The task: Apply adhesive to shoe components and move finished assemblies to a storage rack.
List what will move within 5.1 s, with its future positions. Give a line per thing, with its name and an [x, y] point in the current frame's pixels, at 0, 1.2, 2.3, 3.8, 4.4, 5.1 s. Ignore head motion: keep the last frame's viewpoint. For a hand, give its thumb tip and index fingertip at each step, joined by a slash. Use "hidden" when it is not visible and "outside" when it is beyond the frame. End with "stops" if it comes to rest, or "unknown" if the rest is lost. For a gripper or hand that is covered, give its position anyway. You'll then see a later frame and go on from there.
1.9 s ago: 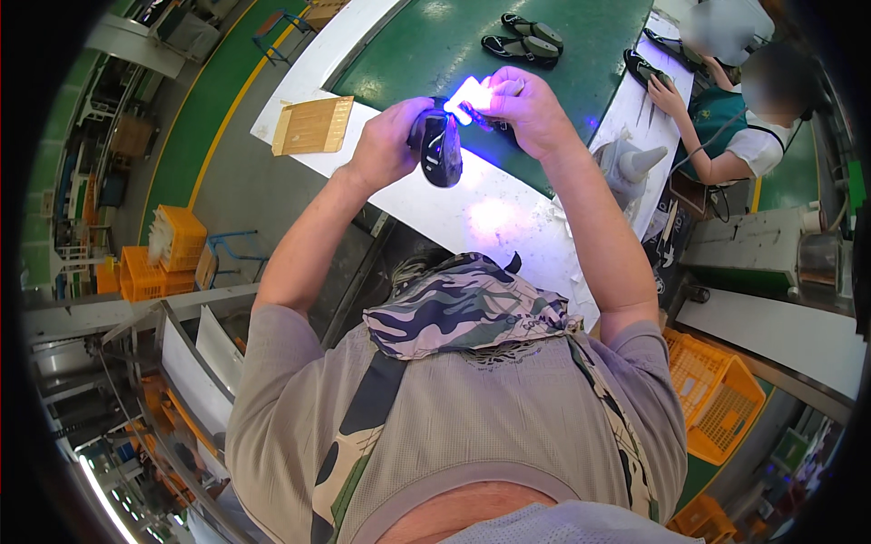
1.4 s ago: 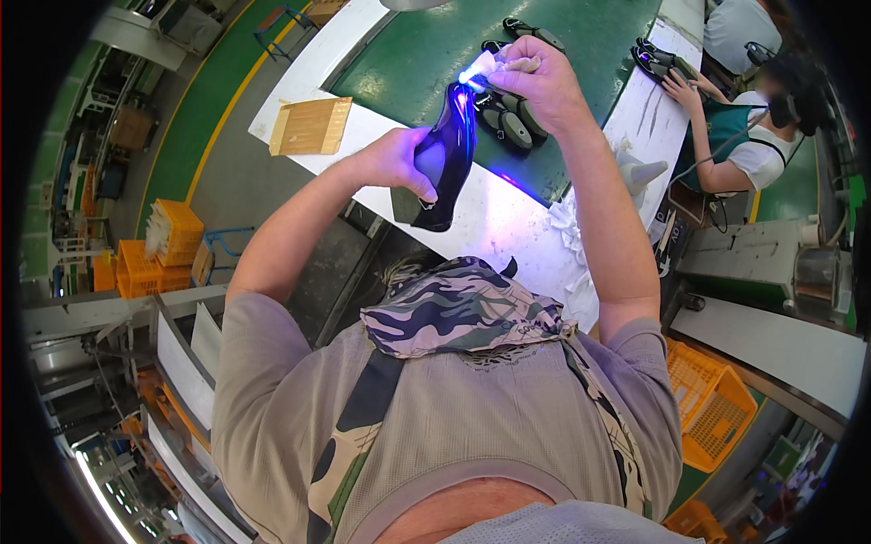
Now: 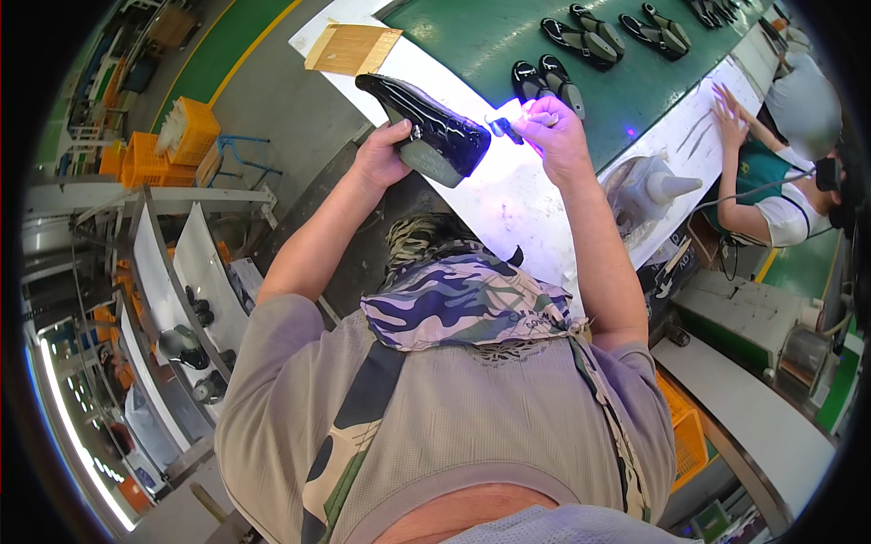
small adhesive brush: [524, 120] [417, 120] [615, 260] [624, 243] [645, 137] [541, 60]
glossy black shoe on a last: [429, 129] [170, 212] hidden hidden hidden hidden
glossy black shoe on a last: [529, 84] [529, 84] [534, 105] [590, 48] [515, 88] [469, 87]
left hand: [409, 122]/[428, 111] [153, 213]/[157, 210] [550, 112]/[539, 127] [567, 76]/[584, 59] [532, 85]/[548, 58] [481, 84]/[494, 48]
right hand: [517, 125]/[532, 119] [422, 110]/[426, 108] [616, 251]/[618, 256] [622, 246]/[626, 253] [643, 140]/[651, 144] [545, 68]/[558, 65]

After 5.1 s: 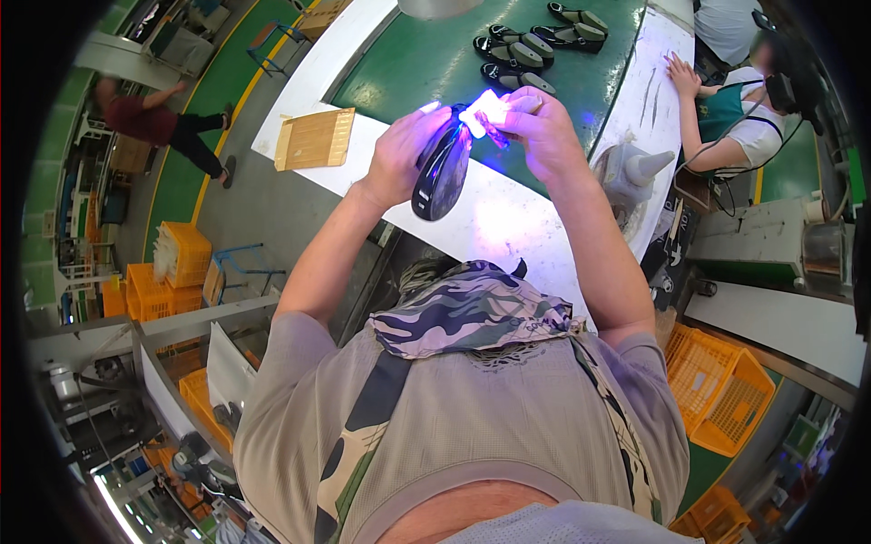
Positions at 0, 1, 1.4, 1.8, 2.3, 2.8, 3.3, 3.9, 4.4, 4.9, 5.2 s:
small adhesive brush: [493, 110] [488, 111] [468, 159] [473, 200] [466, 192] [403, 198] [377, 221] [386, 226] [383, 242] [453, 214] [533, 189]
glossy black shoe on a last: [442, 166] [457, 202] [437, 214] [422, 238] [390, 262] [244, 332] [128, 391] [179, 469] [219, 511] hidden hidden
left hand: [449, 151]/[448, 115] [445, 212]/[469, 186] [430, 204]/[452, 183] [415, 213]/[427, 202] [379, 236]/[391, 213] [324, 260]/[312, 237] [105, 384]/[108, 379] [127, 433]/[129, 442] [201, 493]/[199, 502] [166, 516]/[170, 528] [324, 148]/[325, 153]
right hand: [500, 116]/[510, 108] [489, 117]/[499, 108] [469, 169]/[481, 157] [475, 209]/[483, 193] [465, 200]/[471, 186] [402, 199]/[403, 184] [376, 217]/[378, 206] [385, 226]/[386, 217] [384, 241]/[384, 232] [455, 205]/[458, 199] [534, 186]/[542, 184]

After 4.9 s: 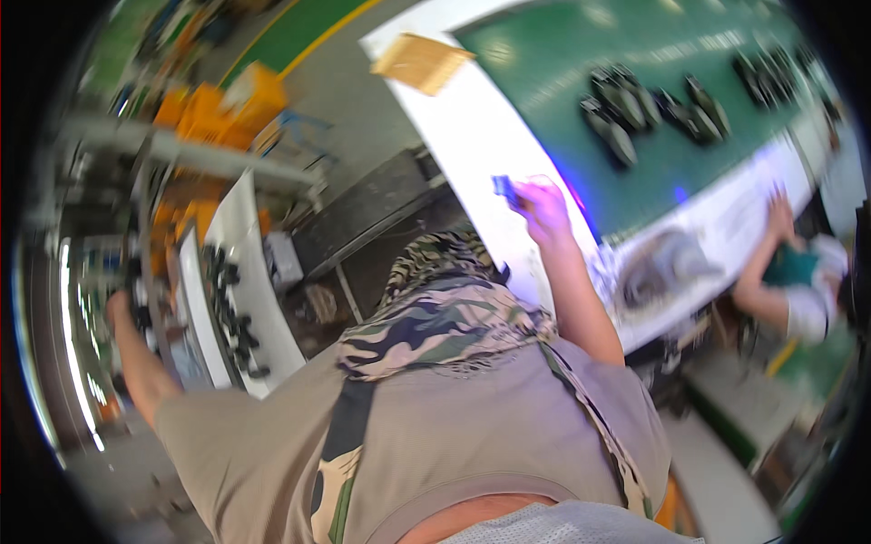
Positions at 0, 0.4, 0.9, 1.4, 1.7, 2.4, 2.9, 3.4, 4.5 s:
small adhesive brush: [510, 192] [593, 218] [614, 356] [663, 280] [659, 158] [568, 113] [593, 82] [570, 101] [564, 177]
glossy black shoe on a last: [607, 131] [607, 131] [617, 137] [600, 85] [544, 106] [505, 130] [516, 136] [501, 146] [480, 161]
left hand: [122, 285]/[118, 297] [436, 71]/[437, 76] [636, 140]/[625, 142] [581, 96]/[607, 91] [552, 129]/[566, 92] [521, 123]/[532, 93] [495, 171]/[525, 134] [503, 159]/[526, 150] [464, 140]/[489, 134]
right hand: [517, 185]/[523, 182] [596, 217]/[604, 220] [618, 352]/[620, 358] [658, 273]/[662, 276] [655, 160]/[668, 165] [576, 114]/[586, 111] [590, 92]/[608, 92] [568, 108]/[584, 105] [560, 182]/[576, 176]

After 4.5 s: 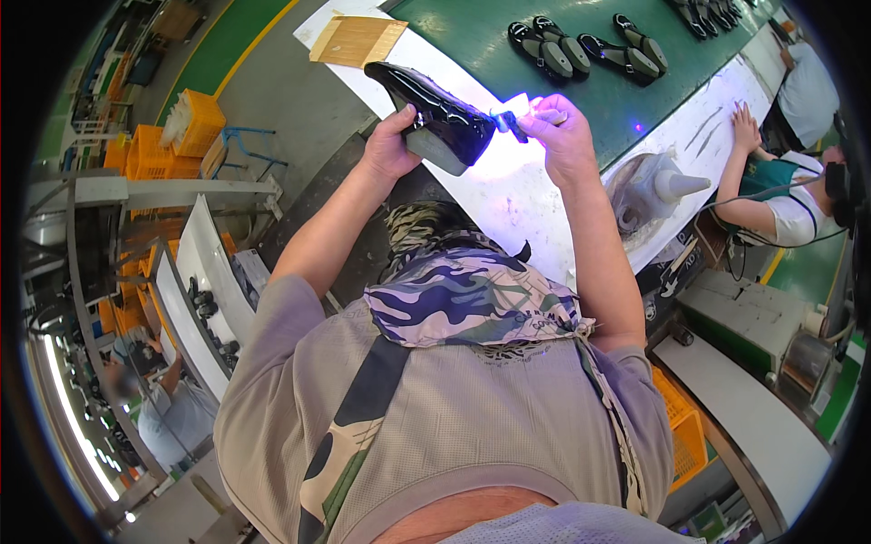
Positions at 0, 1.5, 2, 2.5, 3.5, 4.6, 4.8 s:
small adhesive brush: [525, 117] [398, 114] [388, 120] [443, 121] [637, 249] [625, 227] [624, 229]
glossy black shoe on a last: [435, 117] hidden [50, 247] hidden hidden hidden hidden
glossy black shoe on a last: [540, 50] [540, 50] [540, 50] [540, 50] [517, 61] [502, 74] [505, 74]
right hand: [523, 122]/[537, 114] [401, 109]/[405, 106] [393, 113]/[397, 112] [453, 115]/[456, 119] [633, 250]/[637, 255] [628, 232]/[630, 228] [627, 235]/[629, 229]

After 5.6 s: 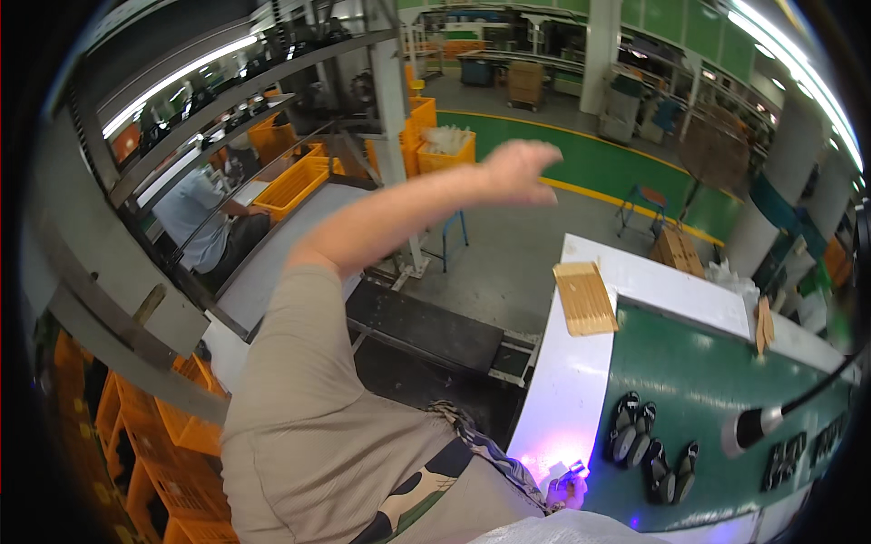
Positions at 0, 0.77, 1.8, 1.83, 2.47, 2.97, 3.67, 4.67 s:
small adhesive brush: [572, 475] [537, 352] [535, 332] [535, 331] [535, 320] [548, 360] [512, 346] [521, 320]
glossy black shoe on a last: hidden [299, 36] [301, 29] [301, 29] [367, 101] [432, 178] hidden hidden
glossy black shoe on a last: hidden [325, 26] [325, 26] [325, 26] hidden hidden hidden [340, 0]
left hand: [549, 195]/[555, 158] [307, 48]/[287, 37] [298, 42]/[297, 31] [299, 42]/[298, 30] outside/[258, 4] [391, 193]/[411, 184] [369, 304]/[378, 295] [333, 15]/outside
right hand: [582, 478]/[581, 475] [548, 355]/[545, 354] [545, 333]/[542, 333] [545, 332]/[541, 332] [541, 318]/[536, 312] [558, 362]/[555, 357] [521, 347]/[517, 345] [529, 324]/[528, 323]

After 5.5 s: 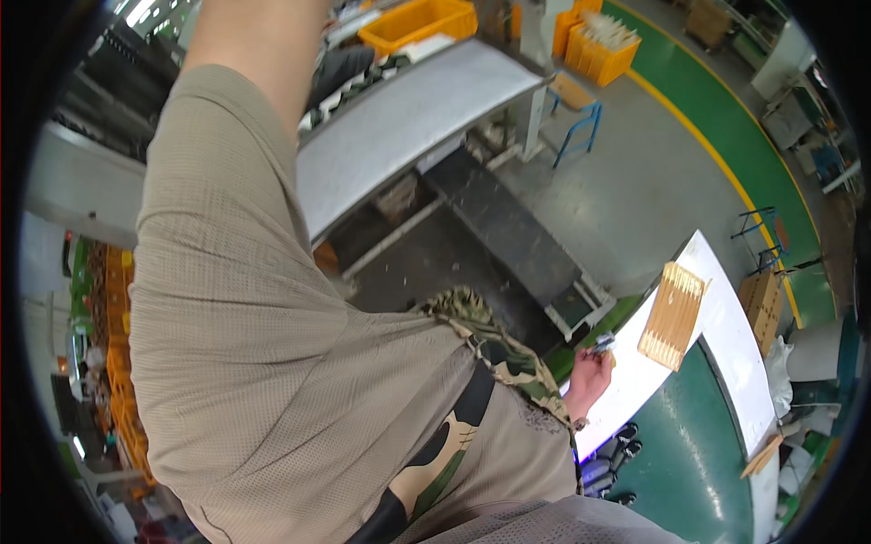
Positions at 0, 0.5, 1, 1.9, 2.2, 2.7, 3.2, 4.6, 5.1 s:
small adhesive brush: [602, 345] [606, 373] [579, 329] [577, 276] [582, 280] [579, 291] [589, 310] [615, 397] [640, 361]
glossy black shoe on a last: [504, 93] [487, 252] hidden hidden hidden hidden hidden hidden hidden
right hand: [608, 358]/[607, 352] [615, 379]/[611, 376] [591, 334]/[587, 329] [587, 288]/[585, 284] [589, 287]/[587, 284] [587, 298]/[585, 292] [595, 319]/[592, 311] [619, 404]/[619, 402] [652, 291]/[653, 280]

